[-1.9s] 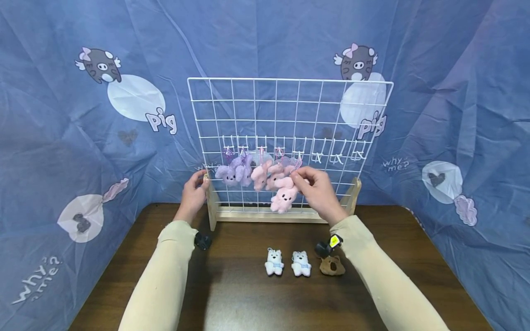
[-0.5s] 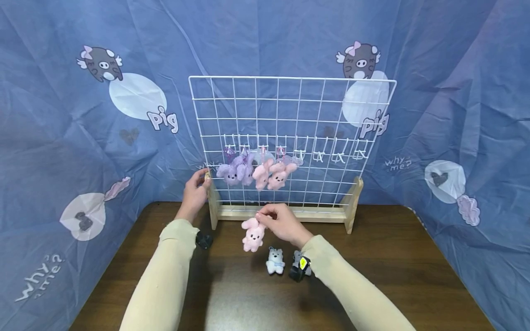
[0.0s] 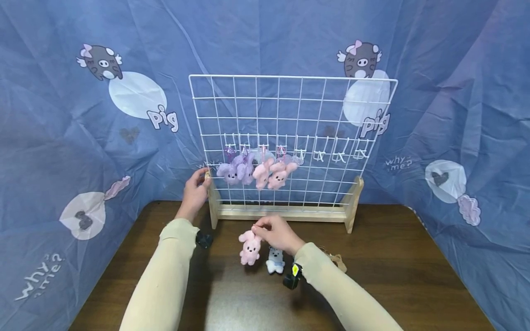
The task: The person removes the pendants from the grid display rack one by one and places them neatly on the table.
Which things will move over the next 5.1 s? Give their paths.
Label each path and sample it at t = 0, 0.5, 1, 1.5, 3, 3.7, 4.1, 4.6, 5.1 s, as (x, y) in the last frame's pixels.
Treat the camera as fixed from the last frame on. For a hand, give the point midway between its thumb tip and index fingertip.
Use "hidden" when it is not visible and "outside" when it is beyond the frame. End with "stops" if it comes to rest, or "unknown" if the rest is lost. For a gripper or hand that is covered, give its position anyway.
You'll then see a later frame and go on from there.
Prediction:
pink plush bunny pendant: (250, 249) (248, 255) stops
pink plush bunny pendant: (278, 177) (278, 177) (278, 177) (278, 177) (278, 177) (278, 177) (275, 179) (275, 180) (278, 190)
right hand: (251, 227) (249, 234) (246, 236) (246, 236) (279, 194) (288, 169) (283, 171) (276, 168) (276, 171)

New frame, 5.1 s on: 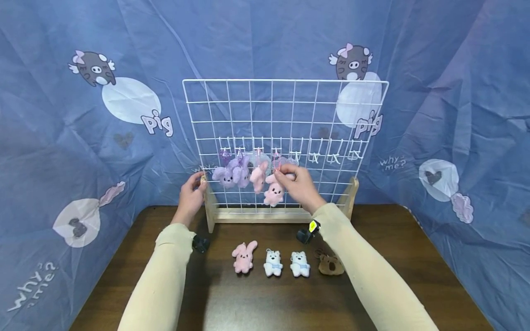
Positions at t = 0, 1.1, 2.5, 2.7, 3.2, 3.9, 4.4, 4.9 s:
pink plush bunny pendant: (274, 192) (277, 195) (308, 241) (316, 250) (331, 280) (337, 306) stops
right hand: (272, 174) (276, 172) (304, 218) (311, 229) (322, 255) (326, 279) (328, 278) (327, 258)

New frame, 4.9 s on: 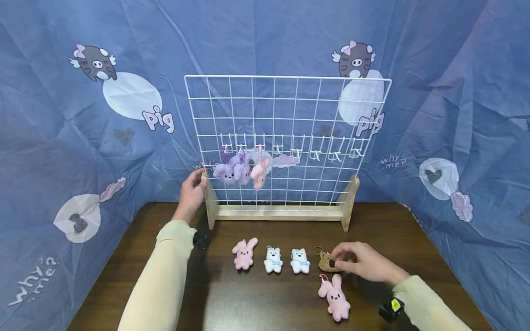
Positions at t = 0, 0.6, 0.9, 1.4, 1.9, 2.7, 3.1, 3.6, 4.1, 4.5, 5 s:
pink plush bunny pendant: (259, 174) (259, 174) (259, 174) (259, 174) (259, 174) (259, 173) (255, 175) (251, 179) (254, 181) (257, 184) (258, 187)
right hand: (327, 256) (320, 239) (309, 229) (289, 204) (274, 177) (259, 166) (259, 170) (258, 170) stops

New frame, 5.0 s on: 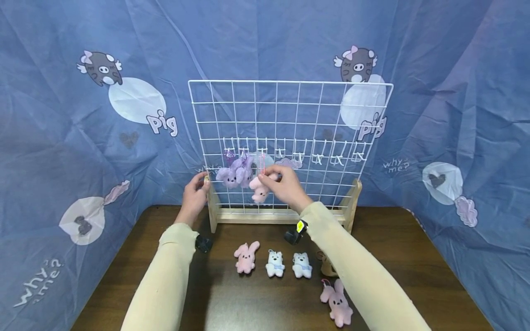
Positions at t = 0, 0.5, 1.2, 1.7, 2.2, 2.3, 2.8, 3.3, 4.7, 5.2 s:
pink plush bunny pendant: (260, 190) (261, 192) (266, 208) (282, 231) (294, 255) (296, 261) (302, 286) (308, 302) stops
right hand: (257, 176) (258, 174) (264, 188) (277, 209) (289, 234) (291, 240) (296, 264) (297, 276) (301, 258) (288, 223)

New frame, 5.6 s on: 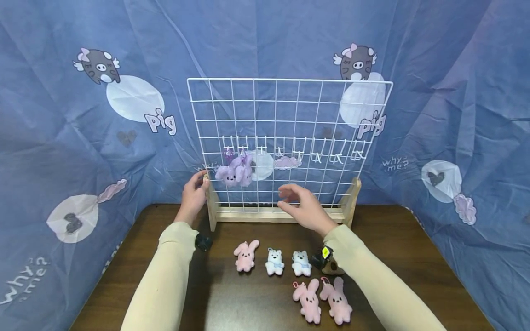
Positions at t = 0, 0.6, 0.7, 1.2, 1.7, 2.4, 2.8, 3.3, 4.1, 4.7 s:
purple plush bunny pendant: (243, 172) (243, 172) (243, 172) (243, 172) (243, 169) (239, 176) (238, 178) (240, 182) (244, 187) (247, 198)
right hand: (275, 195) (257, 176) (255, 174) (249, 164) (243, 161) (239, 168) (237, 169) (239, 170) (241, 171) (249, 183)

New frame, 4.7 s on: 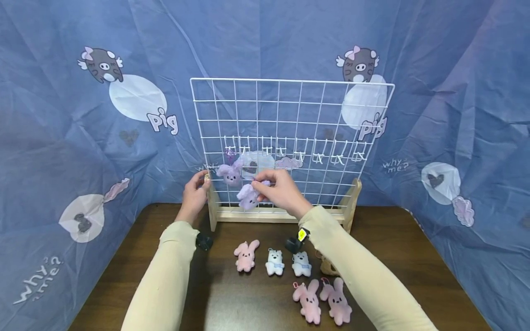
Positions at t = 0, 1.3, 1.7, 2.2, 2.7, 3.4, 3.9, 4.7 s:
purple plush bunny pendant: (248, 198) (269, 242) (271, 263) (273, 283) (277, 297) stops
right hand: (250, 183) (265, 224) (267, 243) (269, 262) (272, 274) (273, 279) (276, 271) (273, 218)

